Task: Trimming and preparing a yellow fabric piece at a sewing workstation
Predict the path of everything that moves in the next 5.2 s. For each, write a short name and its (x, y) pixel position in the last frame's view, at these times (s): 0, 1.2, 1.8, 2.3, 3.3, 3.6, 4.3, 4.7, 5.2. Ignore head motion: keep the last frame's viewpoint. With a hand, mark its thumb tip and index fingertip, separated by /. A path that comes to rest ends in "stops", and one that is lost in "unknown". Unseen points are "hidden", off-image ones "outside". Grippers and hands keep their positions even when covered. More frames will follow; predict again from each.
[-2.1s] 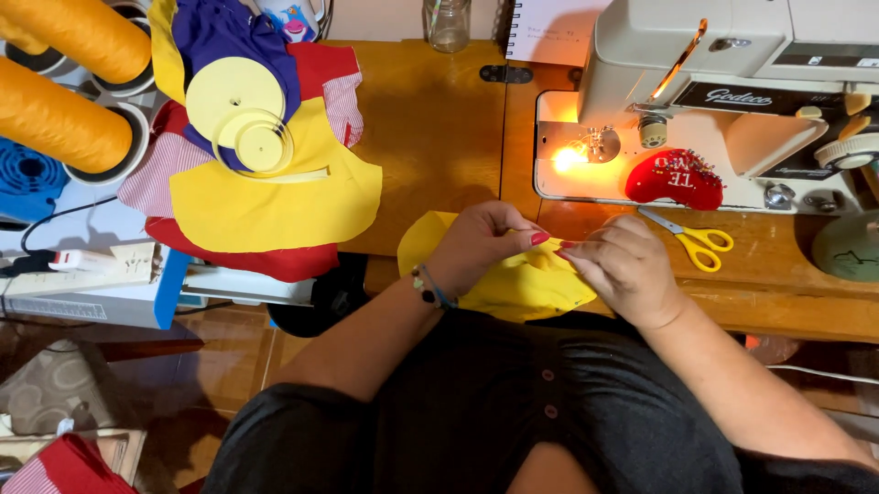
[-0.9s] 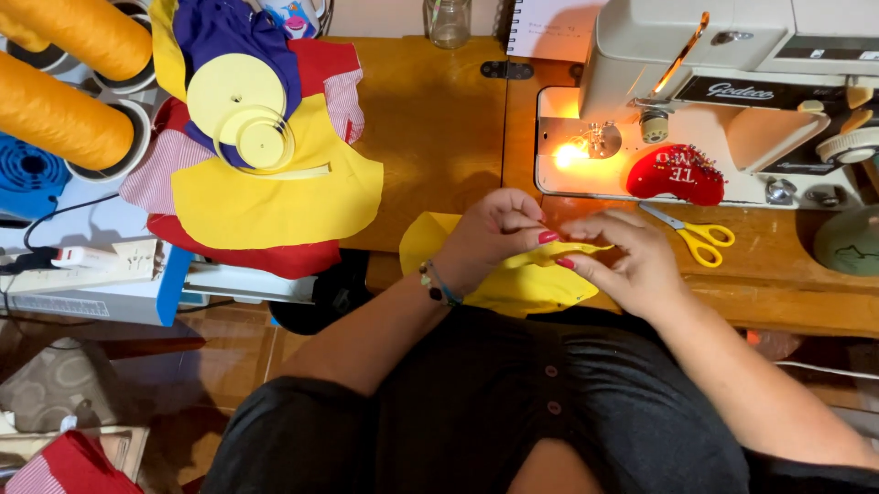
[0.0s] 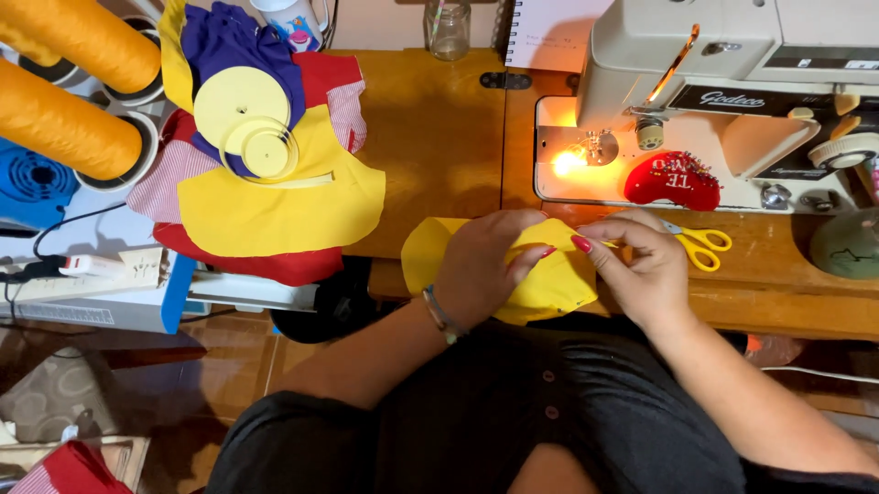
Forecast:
left hand: (548, 248)/(545, 213) (555, 246)/(564, 236) (554, 243)/(561, 242) (557, 248)/(566, 239) (550, 251)/(552, 252) (548, 252)/(549, 250) (550, 249)/(551, 248) (554, 249)/(559, 247) (556, 252)/(560, 248)
right hand: (582, 243)/(584, 232) (578, 249)/(584, 236) (576, 252)/(580, 242) (575, 249)/(576, 248) (578, 264)/(580, 246) (584, 274)/(580, 257) (585, 266)/(597, 262) (587, 255)/(598, 258) (587, 256)/(590, 253)

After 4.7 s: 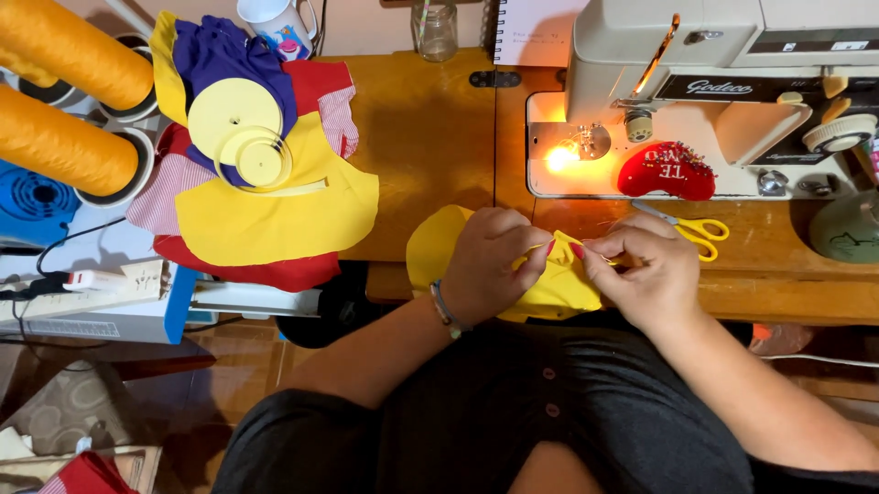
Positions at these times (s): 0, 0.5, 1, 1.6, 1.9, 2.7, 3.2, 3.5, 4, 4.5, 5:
left hand: (546, 243)/(551, 241) (547, 246)/(551, 242) (551, 252)/(561, 249) (555, 253)/(567, 254) (556, 251)/(568, 253) (546, 240)/(556, 240) (543, 240)/(546, 237) (546, 242)/(551, 240) (550, 245)/(563, 244) (551, 242)/(565, 243) (546, 242)/(556, 250)
right hand: (581, 248)/(592, 250) (580, 249)/(583, 246) (580, 233)/(583, 226) (579, 233)/(582, 224) (578, 232)/(581, 220) (580, 239)/(583, 236) (569, 253)/(576, 249) (569, 249)/(574, 242) (593, 230)/(598, 222) (579, 233)/(585, 222) (583, 236)/(584, 230)

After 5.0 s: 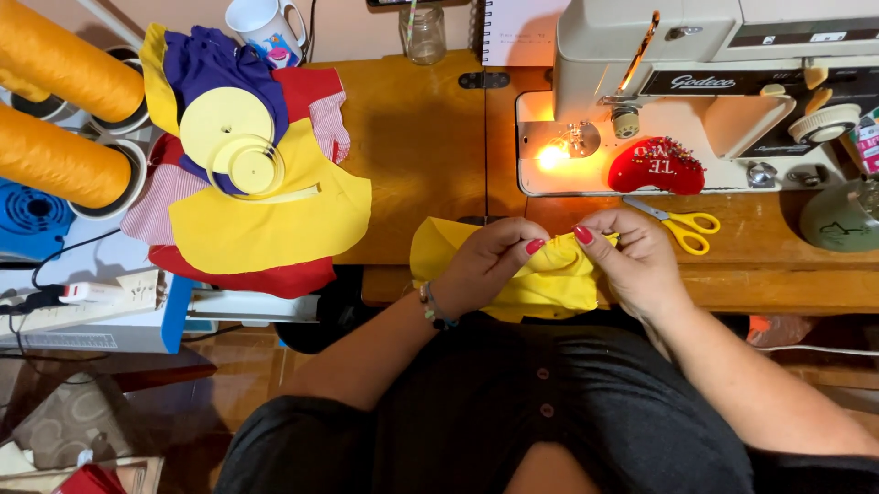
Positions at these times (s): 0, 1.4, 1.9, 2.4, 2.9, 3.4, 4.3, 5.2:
yellow fabric piece with white lettering: (527, 280) (526, 280) (528, 282) (529, 278) (540, 251) (540, 244) (546, 257) (542, 257)
left hand: (538, 241)/(549, 249) (537, 246)/(548, 250) (544, 248)/(552, 243) (550, 242)/(549, 203) (519, 208)/(502, 172) (515, 209)/(509, 172) (570, 211)/(573, 179) (564, 206)/(566, 199)
right hand: (575, 234)/(577, 228) (580, 236)/(581, 241) (566, 258)/(568, 227) (577, 238)/(581, 227) (634, 202)/(638, 193) (601, 193)/(607, 150) (588, 201)/(583, 186) (579, 202)/(580, 194)

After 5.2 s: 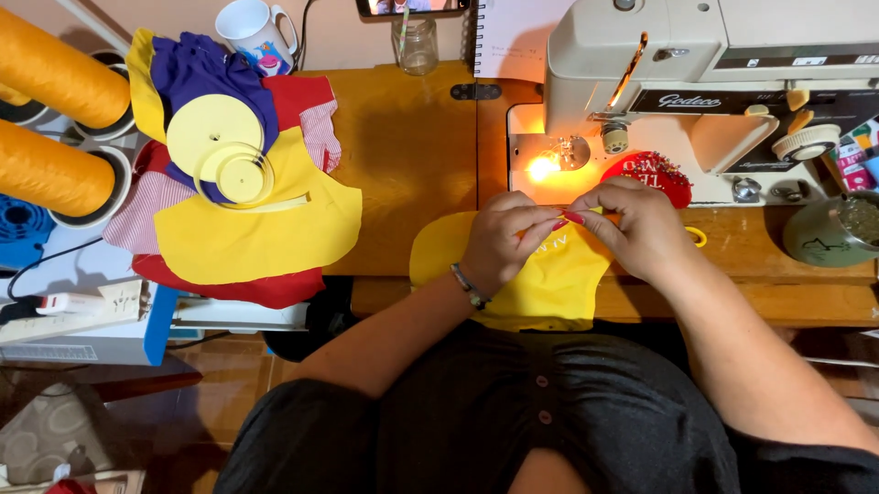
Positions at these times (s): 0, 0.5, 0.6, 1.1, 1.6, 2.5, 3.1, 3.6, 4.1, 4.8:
small sewing pin: hidden hidden hidden hidden (579, 205) (559, 203) (554, 201) (561, 199) (563, 200) (555, 203)
left hand: (558, 221)/(560, 213) (547, 210)/(548, 209) (550, 211)/(551, 211) (549, 212)/(552, 218) (548, 211)/(552, 215) (547, 210)/(550, 209) (546, 209)/(552, 205) (544, 209)/(551, 211) (542, 210)/(554, 215) (544, 219)/(552, 217)
right hand: (573, 216)/(573, 208) (643, 187)/(636, 173) (674, 178)/(671, 161) (666, 166)/(667, 164) (581, 209)/(585, 210) (566, 208)/(570, 208) (564, 205)/(566, 209) (580, 201)/(585, 198) (568, 200)/(575, 201) (563, 208)/(565, 209)

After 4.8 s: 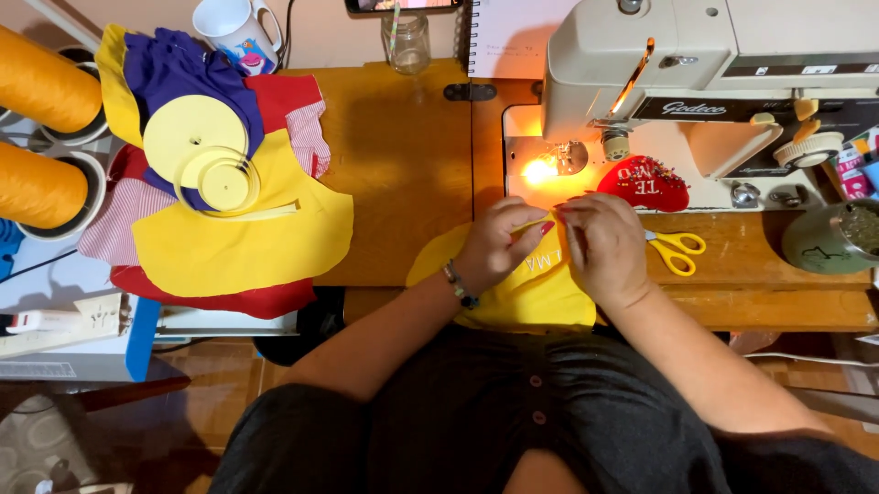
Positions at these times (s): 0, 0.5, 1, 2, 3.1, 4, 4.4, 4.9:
left hand: (544, 227)/(551, 225) (540, 220)/(552, 221) (542, 221)/(553, 227) (545, 236)/(555, 204) (517, 226)/(520, 222) stops
right hand: (563, 216)/(565, 217) (578, 209)/(584, 204) (569, 208)/(574, 200) (577, 219)/(579, 207) (571, 212)/(572, 192) (653, 187)/(656, 175) (646, 178)/(654, 178) (668, 169)/(676, 169)

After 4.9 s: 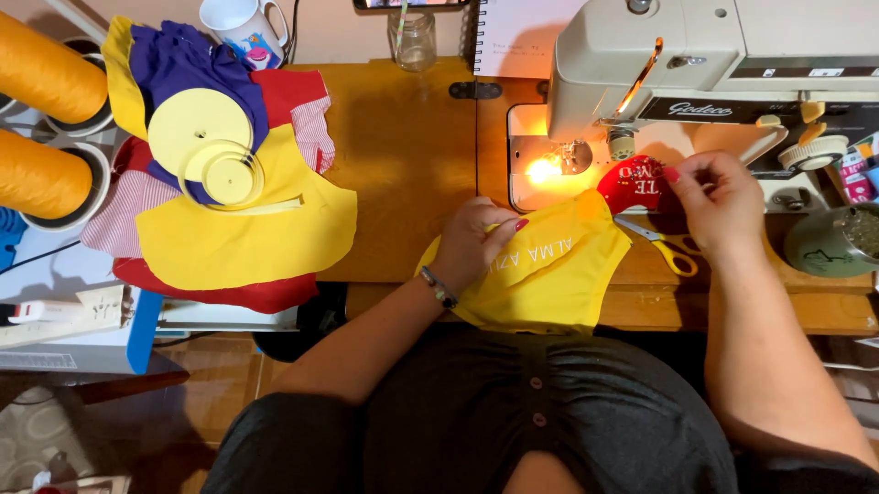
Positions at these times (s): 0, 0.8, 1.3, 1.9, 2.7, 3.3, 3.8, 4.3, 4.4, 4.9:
yellow fabric piece with white lettering: (536, 268) (522, 275) (520, 277) (523, 277) (517, 282) stops
small sewing pin: (662, 167) (544, 216) (537, 223) (537, 223) (536, 226) (535, 228) (533, 232) hidden hidden hidden
left hand: (519, 223)/(524, 225) (522, 227)/(525, 228) (522, 225)/(522, 230) (523, 231)/(529, 232) (522, 232)/(526, 235) (518, 234)/(522, 238) (516, 240)/(522, 244) (514, 239)/(525, 245) (512, 239)/(522, 245) (514, 246)/(526, 252)
right hand: (673, 172)/(682, 172) (556, 215)/(560, 212) (544, 226)/(550, 223) (551, 224)/(558, 222) (545, 231)/(554, 236) (542, 233)/(551, 234) (544, 238)/(551, 232) (542, 245)/(548, 235) (545, 233)/(541, 219) (546, 253)/(540, 245)

